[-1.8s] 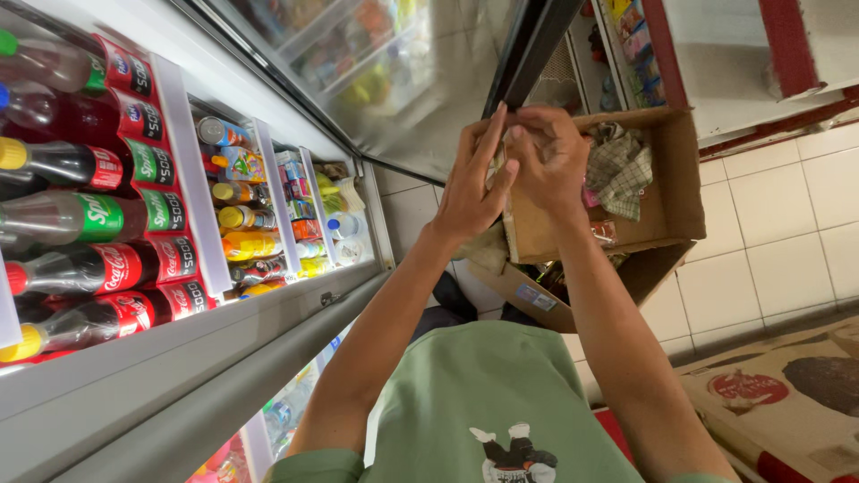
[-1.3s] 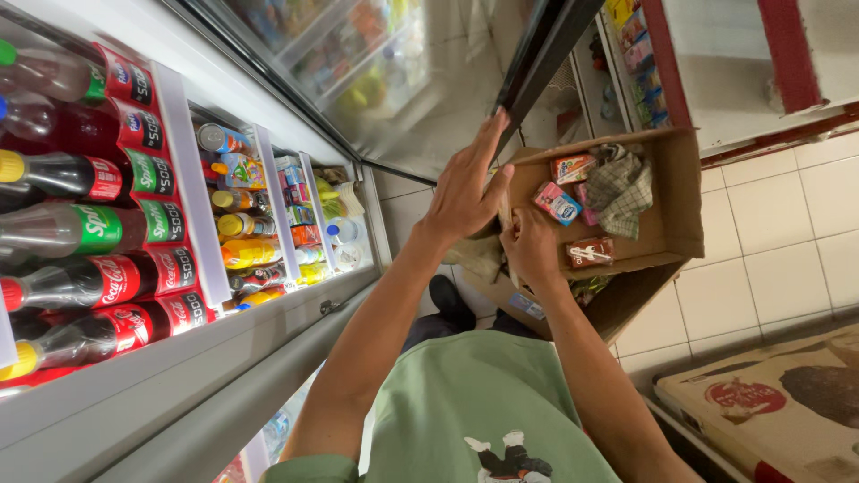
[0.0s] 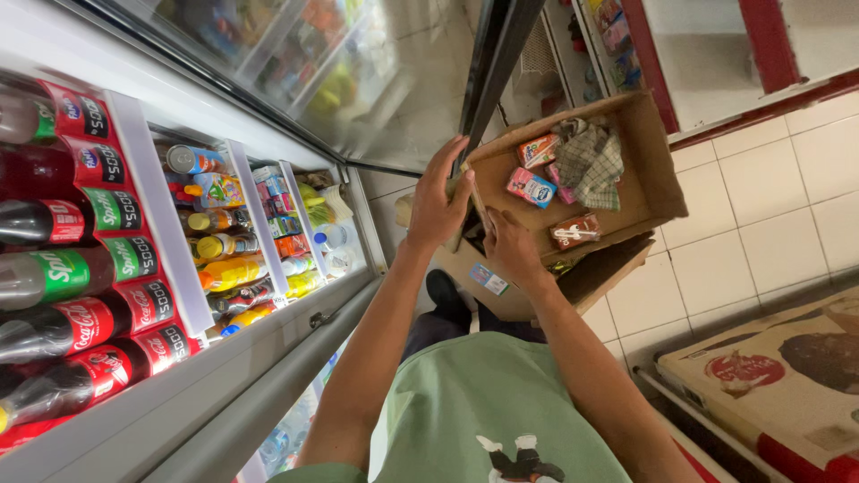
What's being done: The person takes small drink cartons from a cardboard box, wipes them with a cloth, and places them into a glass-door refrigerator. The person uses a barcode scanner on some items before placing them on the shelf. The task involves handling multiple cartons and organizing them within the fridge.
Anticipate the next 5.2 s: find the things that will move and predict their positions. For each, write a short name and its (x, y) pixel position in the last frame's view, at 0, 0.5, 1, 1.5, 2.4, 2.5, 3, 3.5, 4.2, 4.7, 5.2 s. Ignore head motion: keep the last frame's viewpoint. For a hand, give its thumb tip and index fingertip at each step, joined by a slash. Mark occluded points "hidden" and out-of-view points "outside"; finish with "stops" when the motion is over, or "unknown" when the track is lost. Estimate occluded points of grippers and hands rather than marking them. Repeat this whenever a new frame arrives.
shallow open cardboard box: (574, 181) (591, 204) (595, 202) (609, 214) stops
glass refrigerator door: (342, 74) (355, 36) stops
black barcode scanner: hidden hidden hidden (493, 240) (497, 204) (497, 200) (544, 233) (641, 285) (646, 238) (624, 250) (601, 276)
blue and pink milk carton: (532, 188) (532, 188) (532, 188) (532, 188) (532, 188) (532, 188) (532, 188) (589, 241) (608, 231) (561, 201) (536, 202)
left hand: (470, 172)/(464, 141) (463, 210)/(436, 171) (500, 244)/(494, 217) (529, 282)/(516, 265) (462, 238)/(461, 220) (463, 239)/(461, 219) (525, 235)/(521, 212) (590, 264)/(592, 228) (616, 261)/(612, 208) (558, 206)/(548, 163) (517, 192)/(557, 167)
right hand: (491, 233)/(488, 209) (533, 289)/(526, 270) (551, 289)/(547, 282) (555, 296)/(570, 275) (481, 203)/(497, 190) (487, 204)/(505, 192) (558, 285)/(577, 255) (617, 301)/(631, 288) (618, 257)/(633, 231) (602, 269)/(605, 248) (587, 299)/(584, 293)

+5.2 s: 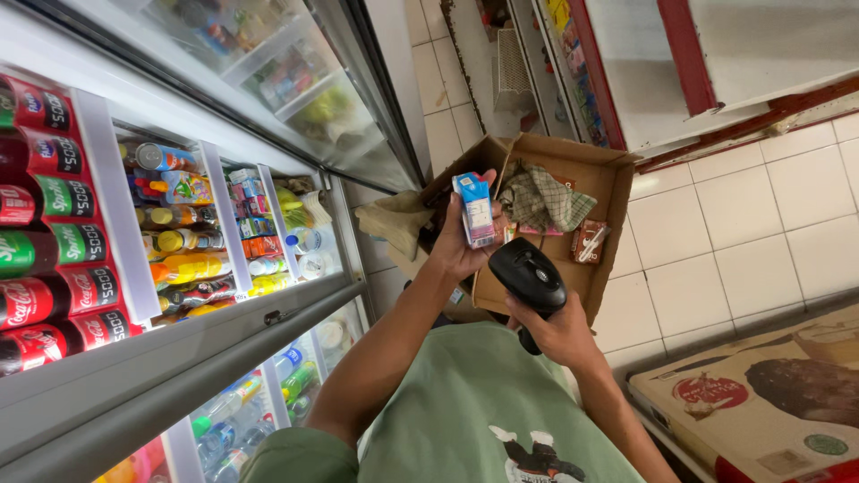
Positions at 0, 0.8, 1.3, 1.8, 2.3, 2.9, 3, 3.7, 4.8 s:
black barcode scanner: (528, 282) (408, 223) (175, 190) outside outside outside (159, 181) (561, 270) (647, 253)
blue and pink milk carton: (474, 209) (359, 227) (157, 222) outside outside outside outside hidden hidden
left hand: (450, 198)/(492, 177) (354, 242)/(342, 216) (124, 282)/(101, 263) outside outside outside (120, 242)/(114, 222) (517, 256)/(522, 242) (581, 290)/(599, 216)
right hand: (510, 303)/(509, 297) (385, 251)/(391, 235) (186, 236)/(174, 204) outside outside outside (191, 213)/(175, 186) (543, 265)/(547, 261) (609, 255)/(619, 244)

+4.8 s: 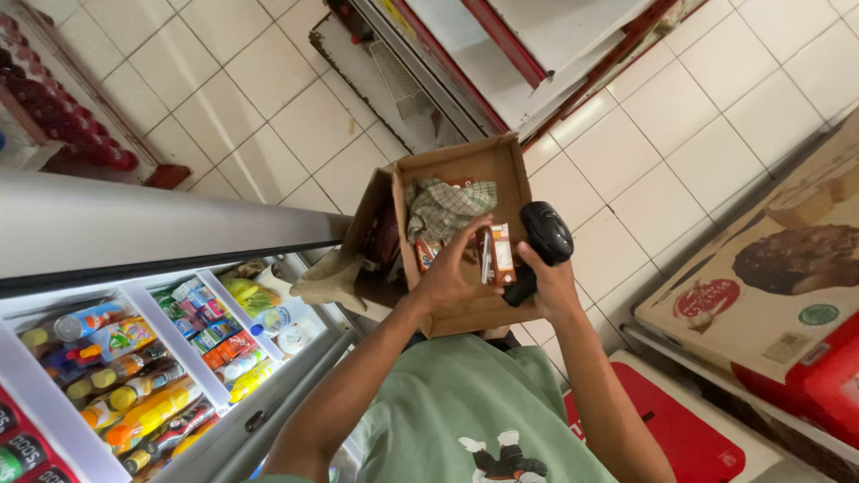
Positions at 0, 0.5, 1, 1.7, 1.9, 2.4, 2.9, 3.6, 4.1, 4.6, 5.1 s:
black barcode scanner: (542, 241) (503, 248) (475, 291) (460, 289) stops
green checked cloth: (447, 208) (447, 208) (447, 208) (446, 208) (442, 212) (458, 241) (444, 263) (400, 275) (374, 299) stops
brown Clevo carton: (495, 254) (454, 246) (438, 260) (415, 256) (412, 253) (423, 241) (420, 241) (362, 303) (153, 392) outside outside
left hand: (503, 295)/(490, 219) (468, 258)/(442, 218) (422, 246)/(440, 224) (405, 254)/(390, 238) (404, 251)/(391, 239) (442, 247)/(432, 231) (418, 246)/(436, 238) (386, 319)/(369, 277) (165, 416)/(110, 394) outside outside
right hand: (521, 246)/(530, 229) (479, 257)/(482, 245) (463, 311)/(466, 296) (448, 243)/(451, 213) (450, 222)/(454, 203) (461, 232)/(472, 228) (452, 274)/(462, 260) (392, 306)/(381, 270) (205, 413)/(163, 367) outside outside

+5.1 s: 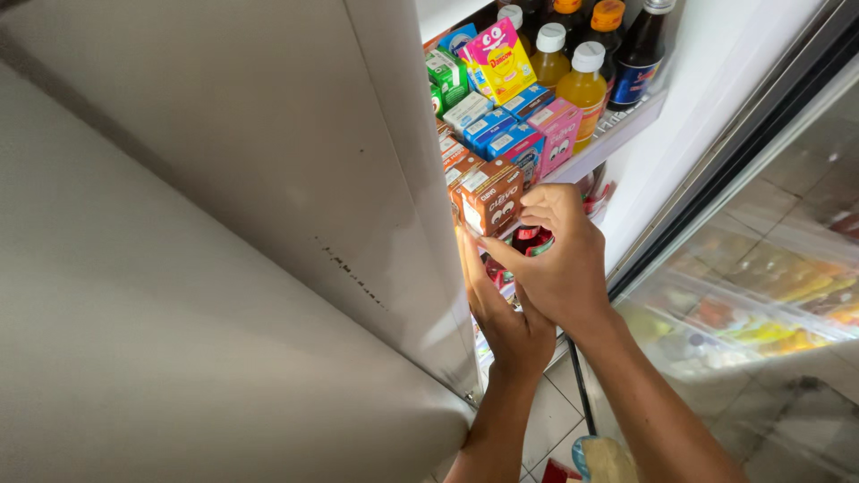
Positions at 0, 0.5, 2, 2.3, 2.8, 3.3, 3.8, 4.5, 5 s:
brown Clevo carton: (491, 199) (485, 192) (470, 195) (470, 195) hidden hidden hidden hidden hidden
left hand: (523, 270)/(467, 239) (522, 268)/(473, 238) (552, 290)/(513, 263) outside outside outside outside outside outside
right hand: (482, 238)/(528, 200) (482, 235)/(508, 205) (575, 271)/(592, 231) outside outside outside outside outside outside

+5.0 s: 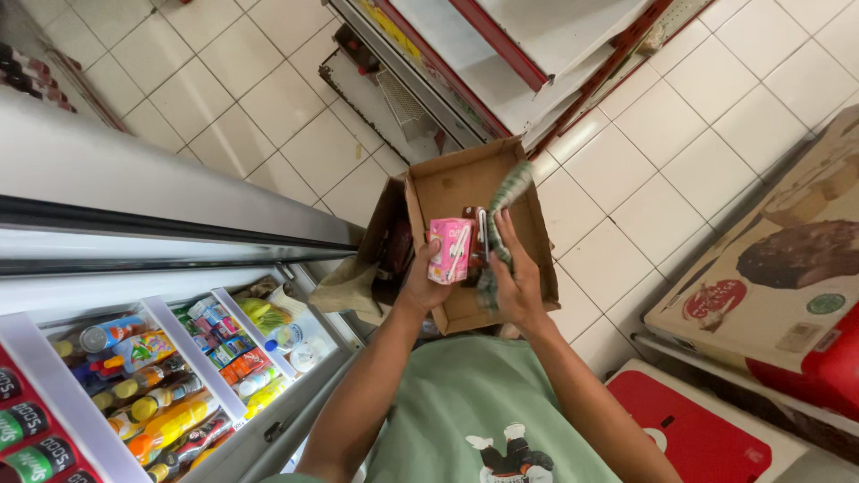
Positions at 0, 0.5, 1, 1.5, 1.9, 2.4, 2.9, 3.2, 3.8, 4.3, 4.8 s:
black barcode scanner: (483, 274) (483, 274) (483, 274) (498, 247) (503, 239) (525, 241) (518, 246) (504, 246) (504, 237) (477, 273) (483, 278)
green checked cloth: (502, 221) (480, 235) (468, 234) stops
brown Clevo carton: (476, 235) (458, 226) (456, 238) (455, 240) (469, 238) (484, 243) (479, 255) (473, 264) (470, 246) (443, 229) (441, 226)
pink Clevo carton: (450, 250) (469, 259) (441, 246) (420, 250) (435, 250) (445, 242) (453, 246) (450, 249) (447, 251) (425, 241) (425, 240)
left hand: (438, 235)/(463, 225) (487, 269)/(475, 230) (434, 237)/(449, 228) (400, 235)/(442, 226) (412, 230)/(461, 225) (426, 228)/(446, 219) (470, 257)/(466, 233) (459, 253)/(463, 238) (471, 256)/(468, 242) (442, 234)/(436, 222) (442, 231)/(434, 220)
right hand: (501, 258)/(504, 223) (503, 267)/(487, 236) (496, 257)/(506, 232) (500, 271)/(515, 250) (475, 252)/(484, 242) (481, 259)/(498, 238) (492, 257)/(494, 248) (478, 264)/(484, 249) (484, 253)/(497, 237) (472, 296)/(482, 278) (475, 303)/(482, 282)

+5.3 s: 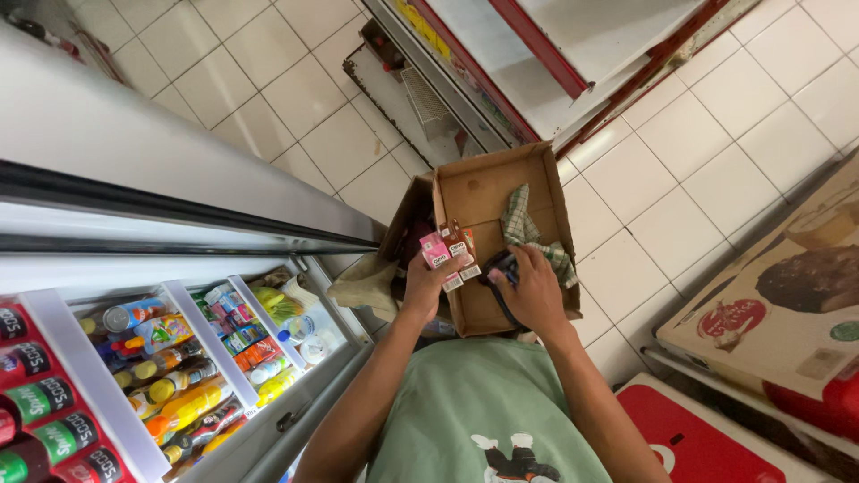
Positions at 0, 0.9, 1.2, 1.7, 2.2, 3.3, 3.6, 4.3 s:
black barcode scanner: (502, 275) (417, 376) hidden hidden hidden hidden hidden (471, 302)
brown Clevo carton: (460, 250) (238, 340) (4, 416) outside outside outside outside hidden
pink Clevo carton: (439, 256) (208, 392) outside outside outside outside outside hidden
left hand: (463, 257)/(458, 241) (252, 374)/(207, 351) (83, 458)/outside outside outside outside (46, 407)/(27, 383) (439, 293)/(435, 273)
right hand: (495, 271)/(511, 248) (275, 362)/(250, 323) (67, 437)/(14, 393) outside outside outside (34, 386)/(36, 382) (469, 274)/(475, 264)

